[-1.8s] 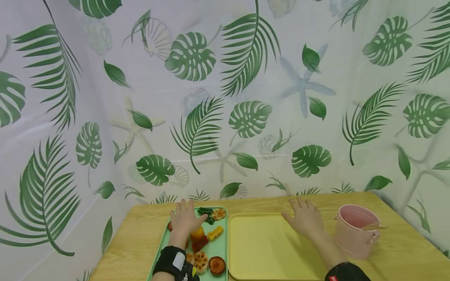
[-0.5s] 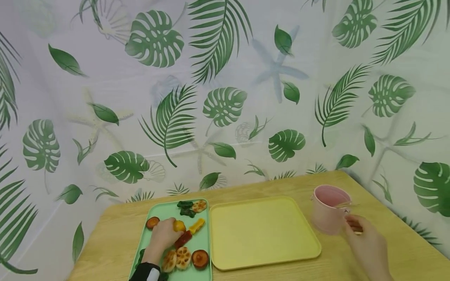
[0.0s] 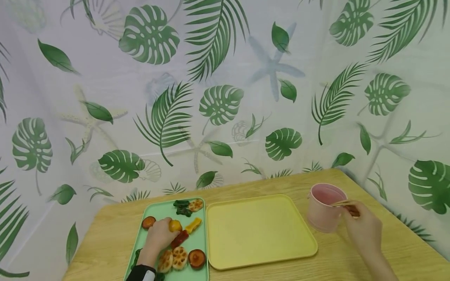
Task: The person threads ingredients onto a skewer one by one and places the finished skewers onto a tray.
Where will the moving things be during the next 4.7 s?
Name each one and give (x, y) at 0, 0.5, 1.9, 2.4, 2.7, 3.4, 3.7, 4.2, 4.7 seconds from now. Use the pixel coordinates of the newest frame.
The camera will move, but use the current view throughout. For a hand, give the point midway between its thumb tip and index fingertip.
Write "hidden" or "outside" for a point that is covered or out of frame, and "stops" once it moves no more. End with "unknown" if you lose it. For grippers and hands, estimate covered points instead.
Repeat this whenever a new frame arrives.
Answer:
yellow corn cob piece: (175, 226) (175, 226) (190, 216) (200, 218) (204, 222) (204, 226) (205, 228) (216, 236) (205, 229)
bamboo skewer: (342, 204) (339, 201) (324, 212) (244, 239) (233, 248) (230, 248) (235, 248) (228, 243) (225, 244)
left hand: (187, 219) (187, 219) (198, 207) (206, 208) (210, 213) (212, 216) (212, 219) (221, 221) (211, 219)
right hand: (338, 200) (337, 198) (326, 194) (242, 226) (233, 238) (232, 244) (236, 241) (227, 238) (229, 239)

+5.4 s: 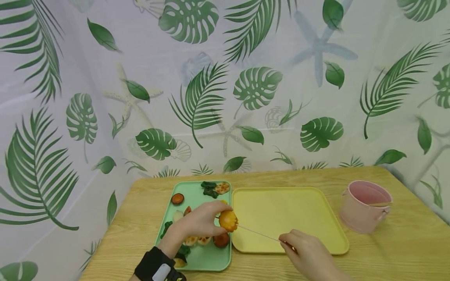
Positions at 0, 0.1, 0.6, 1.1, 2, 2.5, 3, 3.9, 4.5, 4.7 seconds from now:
yellow corn cob piece: (228, 221) (226, 218) (248, 223) (254, 231) (273, 230) (277, 230) (279, 237) (273, 242) stops
brown mushroom cap: (221, 240) (221, 240) (221, 240) (221, 240) (221, 240) (220, 238) (217, 215) (218, 198) stops
bamboo skewer: (260, 234) (261, 233) (252, 227) (251, 229) (261, 217) (265, 217) (267, 226) (258, 230) stops
left hand: (237, 213) (235, 211) (254, 215) (261, 222) (230, 225) (231, 230) (227, 209) (228, 194) stops
right hand: (279, 233) (285, 236) (277, 234) (266, 239) (282, 236) (286, 236) (290, 243) (285, 247) stops

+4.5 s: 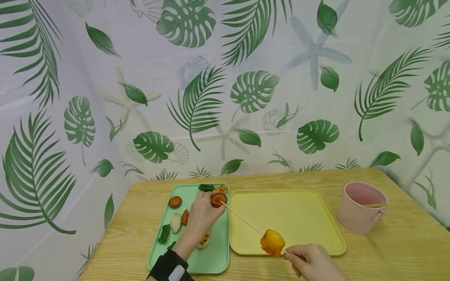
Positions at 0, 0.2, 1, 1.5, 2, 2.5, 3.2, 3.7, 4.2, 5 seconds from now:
yellow corn cob piece: (273, 243) (273, 244) (269, 245) (270, 244) (267, 244) (262, 242) (271, 231) (273, 237) (268, 236) (268, 219)
brown mushroom cap: (219, 200) (218, 201) (217, 202) (219, 201) (219, 201) (219, 199) (220, 190) (223, 197) (228, 203) (249, 201)
bamboo skewer: (258, 230) (259, 231) (255, 233) (256, 232) (255, 232) (251, 231) (257, 219) (260, 226) (254, 223) (257, 207)
left hand: (227, 196) (227, 196) (226, 197) (227, 198) (227, 198) (226, 195) (227, 186) (229, 194) (232, 199) (255, 199)
right hand: (285, 248) (285, 249) (282, 252) (282, 250) (281, 252) (277, 249) (285, 236) (287, 240) (282, 239) (279, 223)

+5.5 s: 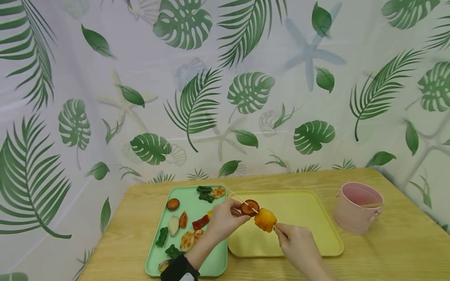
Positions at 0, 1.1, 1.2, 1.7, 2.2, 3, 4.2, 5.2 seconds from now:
yellow corn cob piece: (265, 220) (277, 233) (277, 233) (280, 238) (273, 241) (277, 240) (274, 236) (267, 227)
brown mushroom cap: (250, 208) (261, 222) (261, 222) (263, 227) (256, 229) (260, 227) (258, 222) (254, 213)
yellow pepper strip: (210, 213) (210, 213) (215, 210) (219, 209) (220, 194) (228, 194) (230, 193) (247, 202)
bamboo skewer: (257, 212) (266, 224) (266, 225) (268, 228) (259, 230) (263, 228) (262, 225) (258, 218)
left hand: (252, 207) (215, 210) (218, 208) (222, 206) (222, 198) (230, 197) (232, 196) (244, 203)
right hand: (275, 221) (287, 234) (287, 235) (291, 238) (286, 243) (289, 241) (285, 240) (285, 235)

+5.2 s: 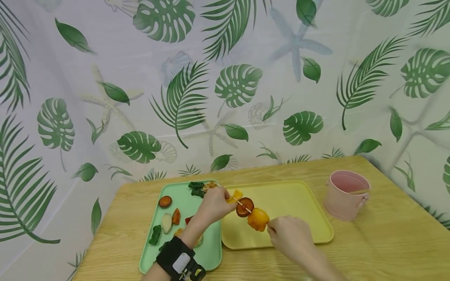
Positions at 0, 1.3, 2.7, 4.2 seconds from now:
yellow corn cob piece: (258, 219) (309, 216) (304, 217) (307, 220)
brown mushroom cap: (245, 207) (301, 203) stops
yellow pepper strip: (235, 196) (294, 192) (295, 195) (295, 196)
red pepper strip: (189, 220) (189, 220) (189, 220) (198, 216)
bamboo skewer: (249, 211) (305, 209) (301, 209) (304, 216)
left hand: (235, 197) (225, 209) (197, 211) (204, 214)
right hand: (275, 226) (314, 222) (314, 224) (357, 198)

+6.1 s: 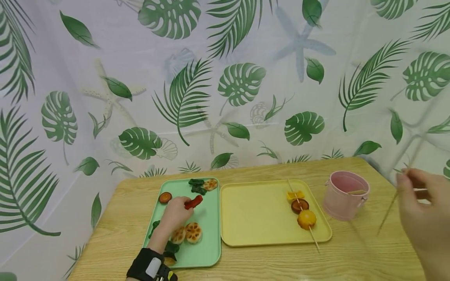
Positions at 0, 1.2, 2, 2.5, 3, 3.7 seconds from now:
red pepper strip: (193, 202) (220, 199) (223, 201) (221, 205) stops
bamboo skewer: (397, 192) (247, 239) (248, 240) (248, 242) (247, 236) (247, 231)
left hand: (203, 200) (225, 198) (228, 200) (227, 203) stops
right hand: (389, 169) (242, 226) (243, 225) (243, 226) (248, 226) (246, 219)

